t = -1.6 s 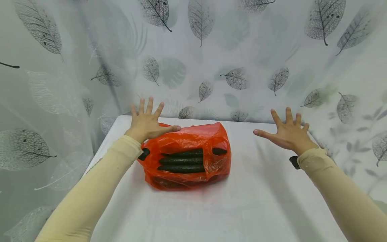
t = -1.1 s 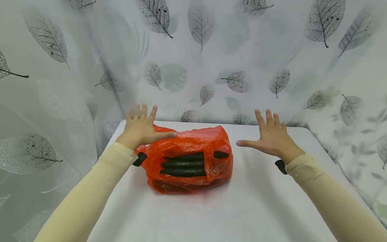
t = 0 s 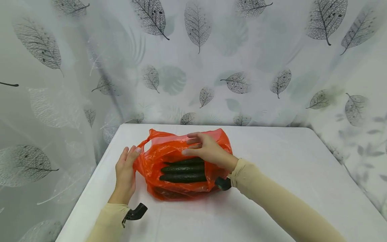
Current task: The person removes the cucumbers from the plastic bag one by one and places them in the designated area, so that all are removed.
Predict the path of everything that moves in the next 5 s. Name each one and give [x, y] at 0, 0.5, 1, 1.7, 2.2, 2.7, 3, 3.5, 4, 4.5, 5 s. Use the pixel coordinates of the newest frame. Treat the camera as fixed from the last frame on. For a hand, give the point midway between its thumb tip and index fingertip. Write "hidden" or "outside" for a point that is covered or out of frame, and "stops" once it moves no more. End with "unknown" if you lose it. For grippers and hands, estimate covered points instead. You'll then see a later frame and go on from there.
dark green cucumber: [192, 177] [192, 177] [191, 179] [190, 179] [189, 180] [189, 182] [189, 183] [189, 180] [185, 164] [190, 143] [208, 126]
left hand: [134, 147] [151, 160] [155, 169] [154, 171] [154, 172] stops
right hand: [187, 143] [182, 161] [184, 173] [186, 176] [187, 178] [189, 181] [189, 182] [189, 180] [187, 165] [193, 143] [214, 120]

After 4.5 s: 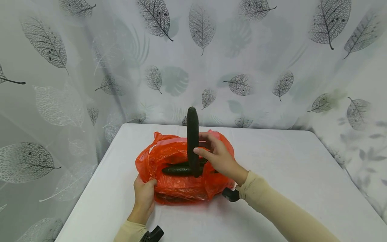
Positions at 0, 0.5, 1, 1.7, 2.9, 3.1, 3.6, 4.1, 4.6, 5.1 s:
dark green cucumber: [193, 143] [211, 127] [236, 118] [252, 129] [265, 153] [269, 157] [271, 161] [272, 163] stops
right hand: [195, 143] [217, 121] [237, 116] [253, 130] [264, 154] [264, 157] [265, 162] [266, 164] stops

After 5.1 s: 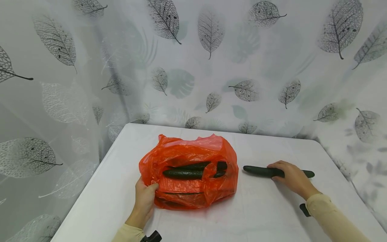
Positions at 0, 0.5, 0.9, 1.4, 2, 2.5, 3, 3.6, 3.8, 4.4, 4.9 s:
dark green cucumber: [186, 200] [186, 200] [186, 200] [186, 200] [186, 200] [186, 200] [186, 200] [188, 197] [188, 197] [189, 197] [187, 192]
right hand: [272, 173] [268, 171] [254, 157] [217, 149] [186, 151] [182, 174] [184, 187] [186, 195] [186, 196] [186, 198] [186, 191]

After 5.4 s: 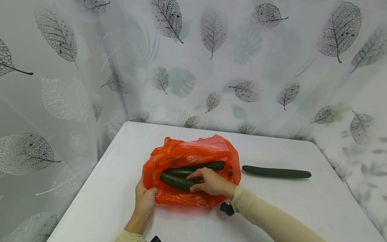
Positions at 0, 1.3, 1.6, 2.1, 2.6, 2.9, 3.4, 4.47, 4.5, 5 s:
dark green cucumber: [189, 186] [191, 170] [194, 162] [203, 148] [220, 133] [230, 128] [243, 130] [263, 164] [263, 165] [272, 173]
right hand: [189, 185] [194, 171] [196, 164] [203, 150] [220, 134] [230, 132] [243, 135] [259, 163] [259, 164] [266, 173]

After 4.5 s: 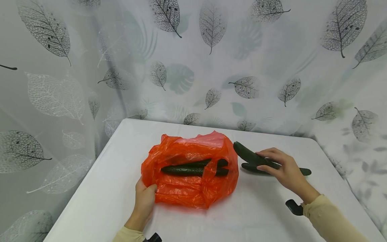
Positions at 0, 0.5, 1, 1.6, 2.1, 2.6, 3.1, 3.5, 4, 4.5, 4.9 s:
dark green cucumber: [263, 163] [272, 172] [279, 176] [278, 176] [278, 178] stops
right hand: [259, 162] [266, 171] [271, 177] [271, 178] [271, 180] [271, 179] [261, 167] [244, 156] [212, 153] [197, 147] [188, 158]

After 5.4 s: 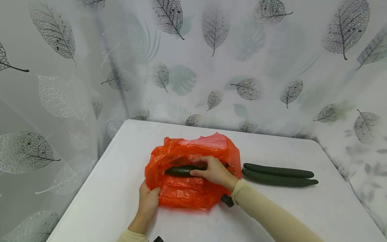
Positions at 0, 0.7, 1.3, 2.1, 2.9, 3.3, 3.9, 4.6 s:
dark green cucumber: [196, 172] [197, 174] [197, 176] [197, 175] [199, 166] [208, 151] [231, 135] [256, 127]
right hand: [193, 167] [196, 175] [197, 176] [198, 175] [203, 168] [212, 154] [227, 141] [246, 136]

